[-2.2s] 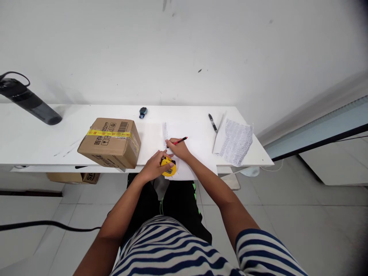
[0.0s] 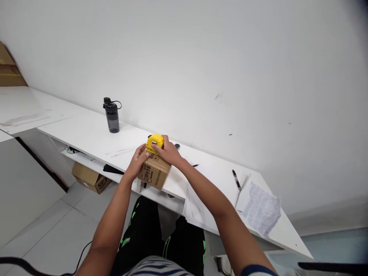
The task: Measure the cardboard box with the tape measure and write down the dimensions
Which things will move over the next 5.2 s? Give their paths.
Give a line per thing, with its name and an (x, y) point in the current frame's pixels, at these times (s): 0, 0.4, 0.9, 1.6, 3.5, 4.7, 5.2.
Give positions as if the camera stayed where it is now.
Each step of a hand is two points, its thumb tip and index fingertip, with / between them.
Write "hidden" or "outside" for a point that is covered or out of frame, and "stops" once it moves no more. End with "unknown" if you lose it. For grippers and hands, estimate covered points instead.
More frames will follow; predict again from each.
cardboard box with yellow tape: (154, 168) (156, 168) (157, 163) (171, 168) (154, 169) (165, 169) (165, 168)
yellow tape measure: (155, 143) (157, 146) (183, 156) (174, 139) (174, 143) (195, 164) (194, 164)
left hand: (148, 152)/(145, 143) (147, 154)/(146, 146) (147, 153)/(147, 145) (160, 160)/(146, 151) (134, 164)/(136, 157) (151, 161)/(153, 151) (153, 160)/(153, 151)
right hand: (153, 145)/(158, 139) (156, 151)/(162, 147) (181, 161)/(185, 155) (172, 141)/(178, 140) (177, 144)/(176, 146) (196, 169)/(196, 159) (195, 169)/(196, 160)

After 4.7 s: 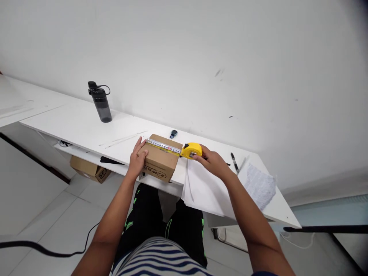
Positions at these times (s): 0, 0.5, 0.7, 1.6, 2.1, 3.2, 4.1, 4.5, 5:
cardboard box with yellow tape: (161, 157) (161, 157) (169, 158) (171, 149) (171, 149) (170, 140) stops
yellow tape measure: (192, 150) (191, 150) (177, 143) (217, 153) (212, 152) stops
red pen: (185, 154) (185, 154) (185, 154) (185, 154) (191, 150) (206, 164) stops
left hand: (146, 151)/(147, 140) (148, 150)/(147, 140) (157, 151)/(155, 140) (164, 149)/(163, 142) (165, 149)/(165, 143) (196, 180)/(197, 173) (190, 178)/(192, 174) stops
right hand: (193, 155)/(193, 145) (192, 156)/(193, 146) (178, 150)/(180, 142) (216, 157)/(221, 155) (201, 153)/(201, 150) (200, 162)/(198, 162) (196, 163)/(194, 165) stops

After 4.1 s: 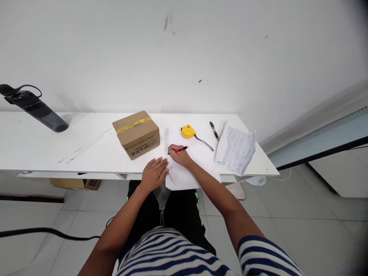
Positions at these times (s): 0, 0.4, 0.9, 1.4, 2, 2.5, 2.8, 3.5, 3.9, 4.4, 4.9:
cardboard box with yellow tape: (136, 134) (136, 134) (136, 134) (136, 134) (136, 134) (136, 134) (138, 138) (140, 141) stops
yellow tape measure: (187, 131) (187, 131) (187, 131) (187, 131) (187, 131) (183, 133) (166, 111) (124, 127) (167, 114) (118, 124) (153, 124)
red pen: (179, 150) (180, 150) (181, 150) (181, 149) (167, 151) (152, 159) stops
left hand: (167, 170)/(170, 163) (167, 170)/(170, 163) (167, 170)/(170, 163) (168, 170)/(170, 163) (167, 172)/(170, 165) (126, 143)/(107, 134) (120, 137)/(114, 130) (119, 140)/(112, 131) (119, 139)/(121, 131) (121, 139)/(109, 129) (120, 139)/(117, 130)
right hand: (171, 151)/(169, 154) (171, 151)/(170, 154) (172, 151)/(171, 154) (173, 151)/(172, 154) (175, 147)/(171, 140) (180, 134)/(185, 127) (165, 109)/(167, 111) (119, 128)/(124, 126) (165, 116)/(165, 115) (116, 122)/(117, 117) (152, 125)/(151, 120)

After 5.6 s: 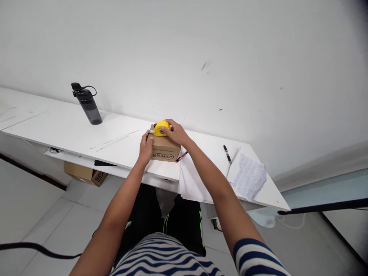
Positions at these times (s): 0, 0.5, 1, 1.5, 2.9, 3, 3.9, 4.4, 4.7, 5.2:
cardboard box with yellow tape: (165, 146) (164, 150) (162, 151) (164, 147) (148, 156) (148, 154) (151, 156) (149, 150) (151, 140) (152, 136)
yellow tape measure: (162, 128) (163, 125) (160, 129) (182, 147) (137, 139) (149, 140) (141, 137) (183, 137) (211, 153) (212, 151)
red pen: (182, 156) (182, 156) (182, 156) (182, 156) (182, 156) (182, 156) (182, 156) (182, 156) (182, 156) (198, 155)
left hand: (152, 137)/(150, 130) (157, 142)/(142, 136) (154, 135)/(156, 130) (155, 135)/(156, 130) (136, 150)/(129, 139) (136, 150)/(130, 139) (139, 148)/(133, 139) (138, 146)/(133, 138) (140, 133)/(137, 126) (184, 183)/(186, 167)
right hand: (161, 129)/(162, 124) (159, 129)/(167, 122) (158, 132)/(160, 122) (180, 153)/(182, 139) (145, 144)/(142, 131) (158, 146)/(155, 133) (144, 141)/(141, 126) (183, 143)/(189, 131) (210, 151)/(212, 150) (198, 151)/(193, 147)

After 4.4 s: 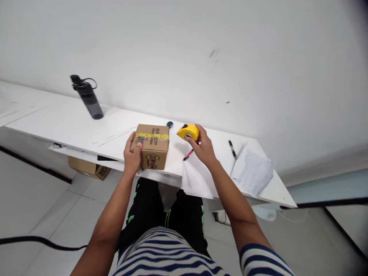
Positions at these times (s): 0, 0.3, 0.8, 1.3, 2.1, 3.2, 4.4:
cardboard box with yellow tape: (151, 146) (153, 135) (154, 132) stops
yellow tape measure: (189, 133) (216, 149) stops
red pen: (189, 154) (189, 154) (193, 151) (204, 155) stops
left hand: (140, 141)/(134, 133) (142, 128)/(139, 121) (188, 179)/(189, 163) (189, 178)/(191, 168) unknown
right hand: (187, 138)/(194, 125) (215, 146)/(216, 145) (202, 147)/(197, 142) (195, 149)/(193, 154) (191, 152)/(192, 160) (192, 152)/(193, 159) (194, 150)/(194, 157)

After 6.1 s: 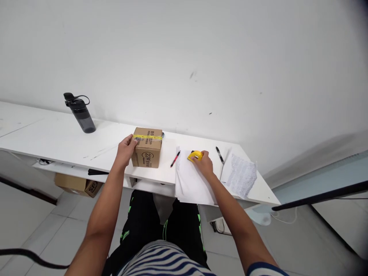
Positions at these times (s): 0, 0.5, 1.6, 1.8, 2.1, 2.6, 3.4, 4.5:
cardboard box with yellow tape: (147, 146) (147, 151) (154, 154) (156, 156) (159, 159) (159, 166) (150, 163) (145, 170)
yellow tape measure: (195, 156) (142, 130) (156, 133) (148, 130) (156, 128) (160, 147) (165, 144) (127, 152)
right hand: (193, 157)/(200, 153) (142, 133)/(142, 122) (155, 138)/(155, 126) (146, 135)/(147, 122) (152, 129)/(156, 121) (157, 152)/(155, 143) (160, 147)/(160, 136) (129, 156)/(124, 146)

